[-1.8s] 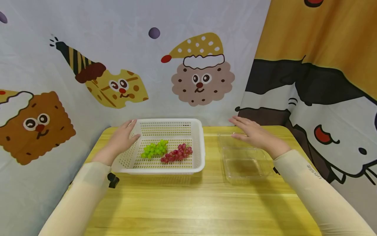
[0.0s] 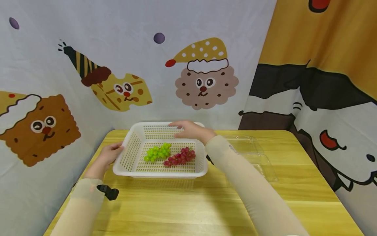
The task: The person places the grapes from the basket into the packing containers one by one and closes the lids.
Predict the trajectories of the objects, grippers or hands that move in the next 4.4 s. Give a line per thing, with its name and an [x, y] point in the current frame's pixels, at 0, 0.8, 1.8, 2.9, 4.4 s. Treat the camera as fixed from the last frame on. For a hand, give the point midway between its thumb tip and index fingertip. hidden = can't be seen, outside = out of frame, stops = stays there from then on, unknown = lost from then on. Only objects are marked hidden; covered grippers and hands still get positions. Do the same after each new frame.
bunch of green grapes: [158, 153] [158, 153] [156, 154] [156, 150] [169, 136]
right hand: [170, 132] [154, 141] [159, 151] [158, 145] [172, 132]

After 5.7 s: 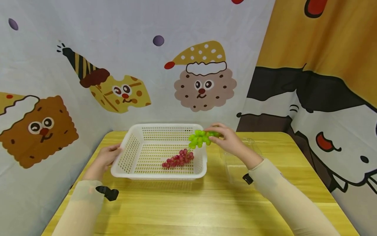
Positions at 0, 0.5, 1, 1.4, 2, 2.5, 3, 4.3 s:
bunch of green grapes: [201, 138] [210, 140] [221, 142] [229, 144] [239, 148] [241, 156] [241, 159] [241, 165]
right hand: [207, 134] [218, 137] [229, 139] [238, 142] [247, 146] [248, 153] [246, 156] [249, 166]

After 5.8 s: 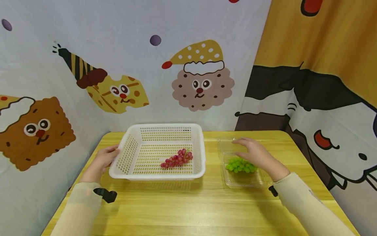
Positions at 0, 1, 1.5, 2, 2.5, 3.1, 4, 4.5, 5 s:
right hand: [234, 148] [192, 139] [180, 143] [173, 147] [176, 150] [179, 159] [180, 160] [177, 158] [174, 156]

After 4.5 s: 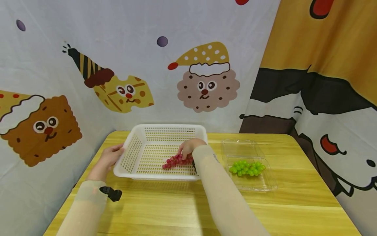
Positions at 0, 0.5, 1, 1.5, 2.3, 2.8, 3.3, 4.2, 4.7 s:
bunch of red grapes: [178, 161] [177, 159] [177, 151] [176, 142] [186, 143] [200, 143] [227, 146] [245, 163] [249, 169]
right hand: [181, 159] [178, 156] [175, 149] [174, 140] [187, 141] [204, 140] [232, 145] [252, 160] [255, 167]

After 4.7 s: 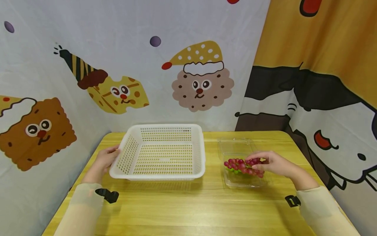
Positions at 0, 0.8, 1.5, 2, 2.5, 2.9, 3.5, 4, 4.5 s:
bunch of red grapes: [244, 167] [245, 173] stops
left hand: [120, 147] [120, 147] [120, 147] [119, 147] [147, 134] [195, 141] [232, 160] [224, 160] [224, 163]
right hand: [250, 164] [249, 172] [250, 174] [258, 165] [263, 153] [263, 146] [261, 146] [259, 149] [257, 145]

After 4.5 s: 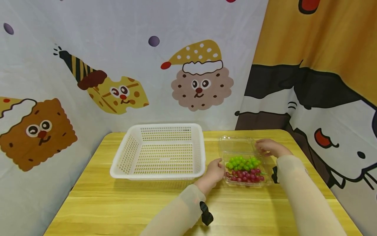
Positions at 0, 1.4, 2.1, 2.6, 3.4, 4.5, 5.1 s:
right hand: [257, 144] [272, 133] [274, 148] [276, 161] [275, 181] [274, 180] [271, 167]

